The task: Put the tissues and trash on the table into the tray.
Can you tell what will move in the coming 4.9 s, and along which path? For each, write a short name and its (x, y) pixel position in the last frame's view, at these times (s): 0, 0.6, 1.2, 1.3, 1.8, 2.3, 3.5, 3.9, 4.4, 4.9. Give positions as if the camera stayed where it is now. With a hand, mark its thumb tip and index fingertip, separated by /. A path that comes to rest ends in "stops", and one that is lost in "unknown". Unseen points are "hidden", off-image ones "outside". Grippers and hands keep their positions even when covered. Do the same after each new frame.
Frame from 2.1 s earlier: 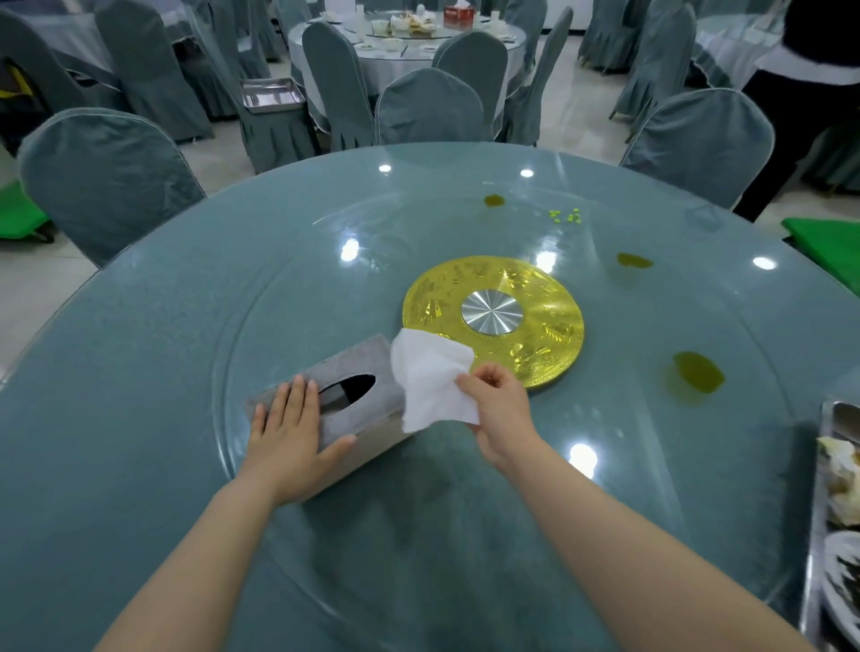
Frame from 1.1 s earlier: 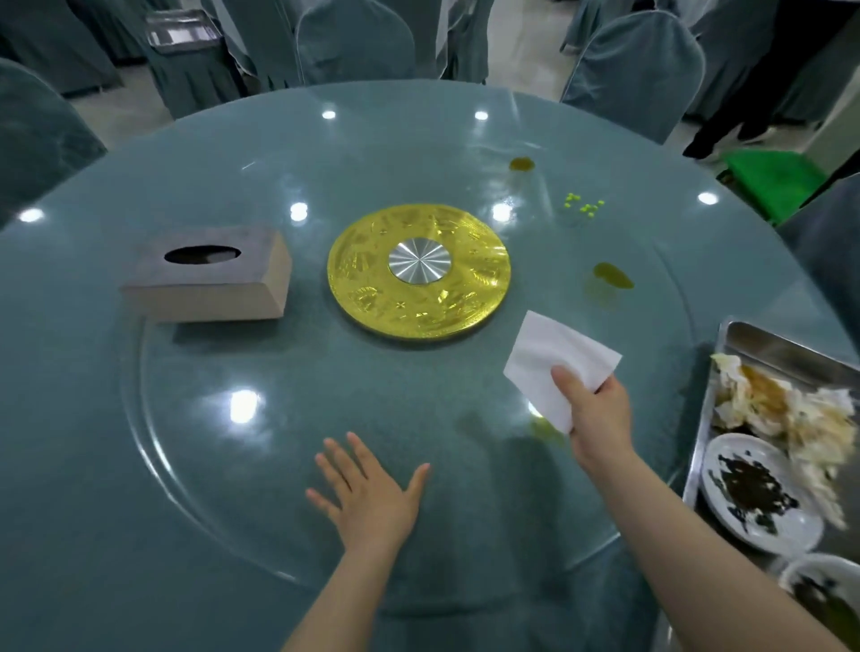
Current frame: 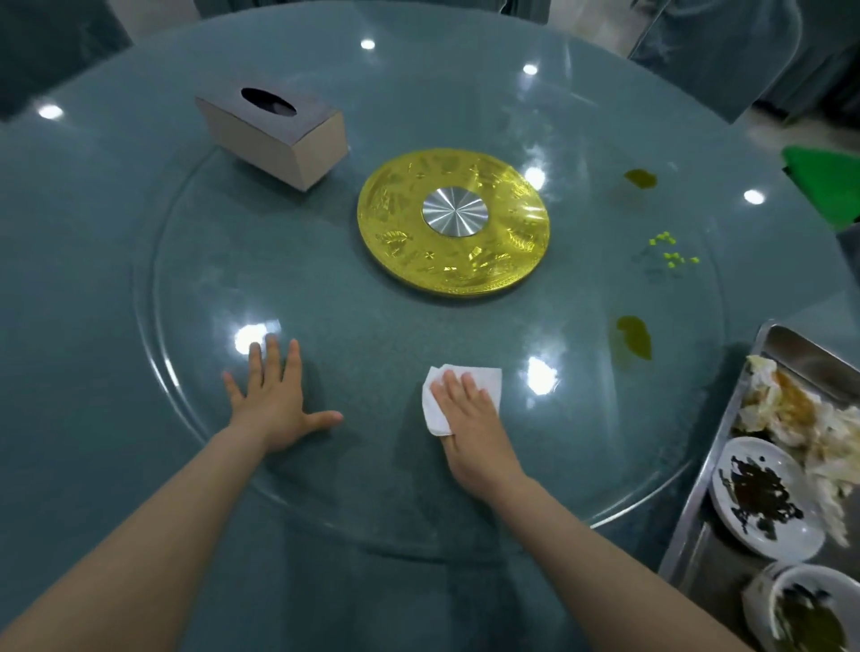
white paper tissue: (461, 394) (384, 429) (438, 377) (424, 375) (389, 412) (463, 383) (386, 442) (445, 428) (613, 396) (562, 414)
left hand: (344, 414)/(287, 337) (334, 443)/(262, 402) (369, 468)/(265, 401) (349, 462)/(252, 389) (259, 408)/(207, 368) (350, 430)/(284, 388) (304, 440)/(242, 381) (369, 478)/(285, 408) (313, 462)/(246, 391) (341, 488)/(256, 396)
right hand: (447, 420)/(438, 374) (392, 460)/(356, 425) (446, 403)/(413, 363) (426, 403)/(399, 357) (408, 430)/(362, 401) (454, 414)/(439, 373) (395, 461)/(365, 427) (450, 455)/(423, 422) (603, 416)/(593, 378) (542, 434)/(556, 391)

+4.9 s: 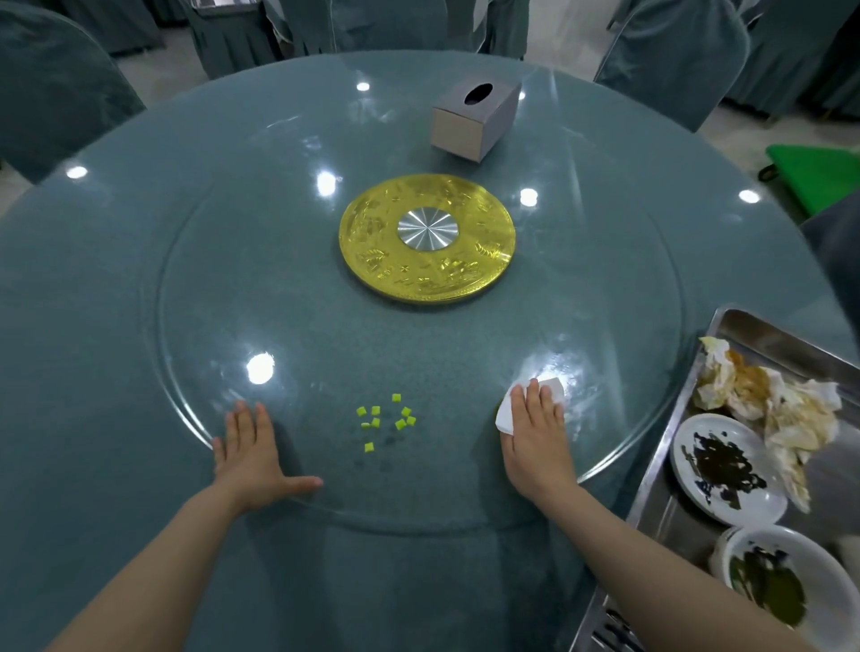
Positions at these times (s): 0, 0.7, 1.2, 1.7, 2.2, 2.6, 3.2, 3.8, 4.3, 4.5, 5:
white paper tissue: (528, 402) (457, 411) (414, 409) (377, 401) (370, 445) (383, 459) (395, 456) (424, 430) (408, 438) (416, 426) (557, 449)
small green food scraps: (386, 418) (386, 418) (383, 426) (371, 445) hidden hidden hidden (418, 438) hidden hidden hidden
left hand: (326, 480)/(249, 402) (308, 478)/(234, 391) (335, 486)/(255, 407) (339, 486)/(254, 408) (342, 486)/(255, 409) (354, 488)/(264, 416) (360, 488)/(270, 417) (347, 486)/(264, 412) (349, 488)/(265, 412) (353, 489)/(266, 415) (334, 480)/(261, 406)
right hand: (510, 421)/(522, 382) (443, 436)/(459, 391) (404, 429)/(411, 387) (365, 426)/(353, 397) (365, 453)/(344, 434) (394, 472)/(374, 459) (404, 453)/(390, 450) (431, 419)/(419, 414) (418, 437)/(426, 435) (418, 427)/(427, 421) (545, 433)/(547, 439)

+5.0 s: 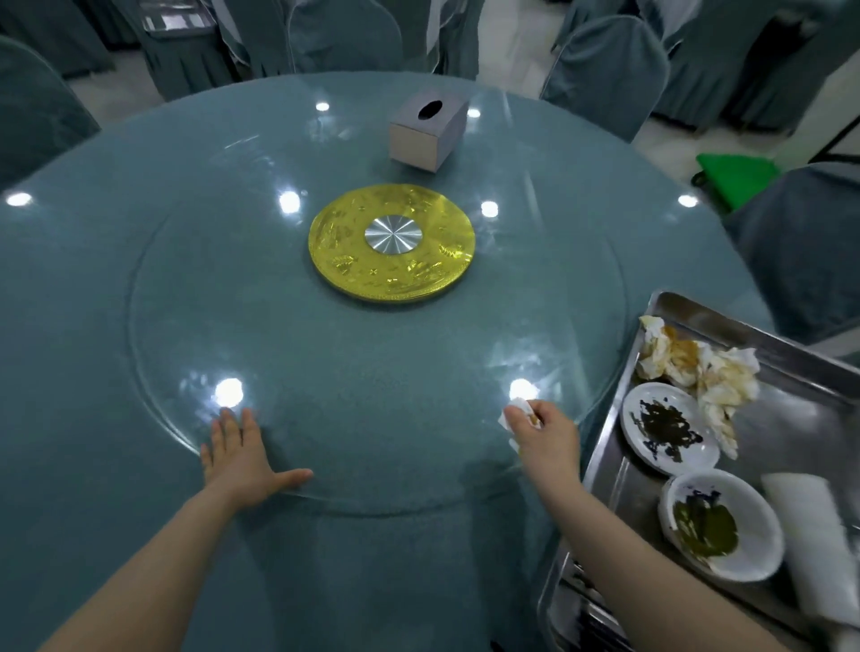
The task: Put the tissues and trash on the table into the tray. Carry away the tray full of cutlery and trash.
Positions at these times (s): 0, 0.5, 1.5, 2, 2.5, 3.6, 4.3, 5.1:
white paper tissue: (519, 418) (639, 464) (704, 335) (717, 351) (739, 375) hidden hidden hidden
left hand: (316, 471)/(240, 407) (416, 462)/(382, 395) (460, 410)/(432, 364) (469, 421)/(444, 377) (509, 444)/(497, 395) (602, 546)/(599, 504) (472, 509)/(453, 453) (489, 518)/(476, 484)
right hand: (509, 406)/(511, 412) (626, 443)/(621, 454) (727, 320)/(707, 323) (724, 353)/(711, 347) (816, 434)/(799, 419) outside (789, 628)/(786, 608) outside/(771, 644)

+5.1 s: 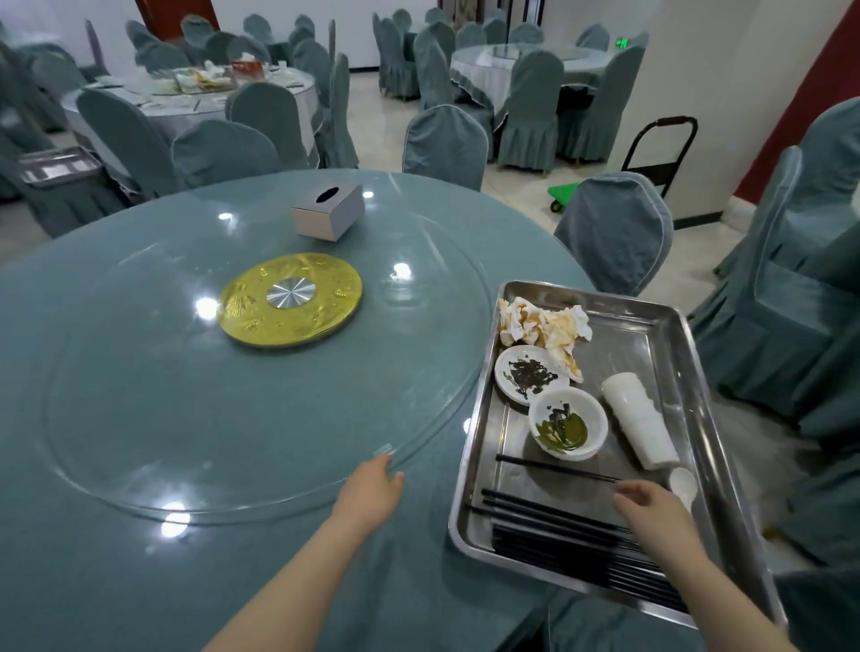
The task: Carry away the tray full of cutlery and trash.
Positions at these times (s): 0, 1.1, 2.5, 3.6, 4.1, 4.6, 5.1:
steel tray with dishes: (601, 437) (562, 447) outside outside outside (735, 234) (640, 192)
left hand: (399, 471)/(388, 454) (471, 463)/(478, 431) outside outside outside outside (726, 162)/(718, 130)
right hand: (613, 496)/(613, 488) (726, 518)/(737, 486) unknown

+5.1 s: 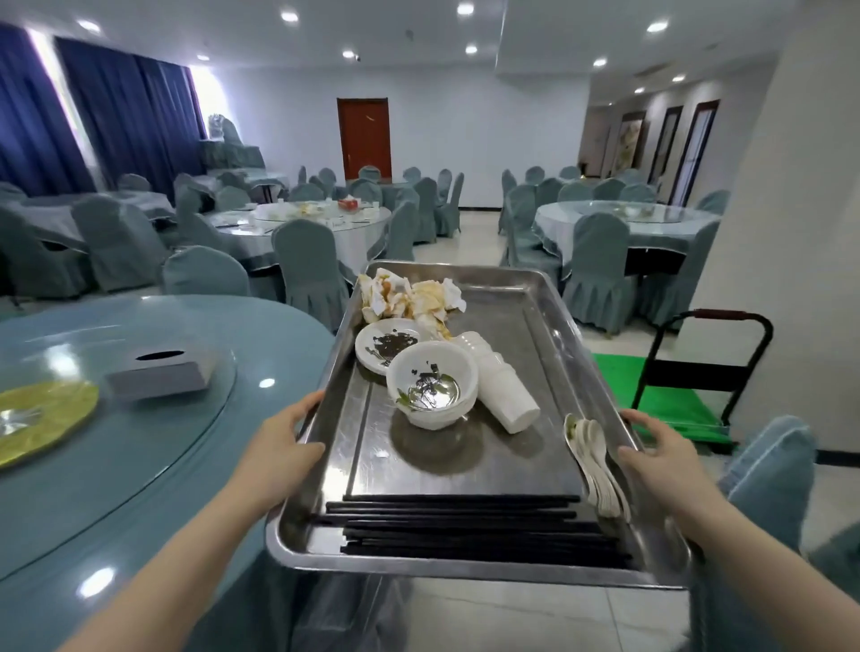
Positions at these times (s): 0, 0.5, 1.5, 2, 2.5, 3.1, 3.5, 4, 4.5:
steel tray with dishes: (468, 417) (513, 305) (588, 271) (615, 289) (624, 326) (617, 360) (630, 369) (635, 376) (638, 355)
left hand: (317, 447)/(332, 389) (432, 316)/(442, 286) (542, 270)/(541, 264) (570, 285)/(569, 283) (577, 315)/(579, 314) (581, 343)/(583, 342) (597, 350)/(598, 349) (599, 356)/(601, 355) (606, 342)/(607, 346)
right hand: (617, 455)/(614, 413) (603, 329)/(601, 308) (634, 287)/(634, 287) (646, 306)/(651, 310) (632, 346)/(638, 351) (615, 378)/(618, 383) (617, 389)/(621, 392) (616, 397)/(624, 404) (614, 367)/(620, 373)

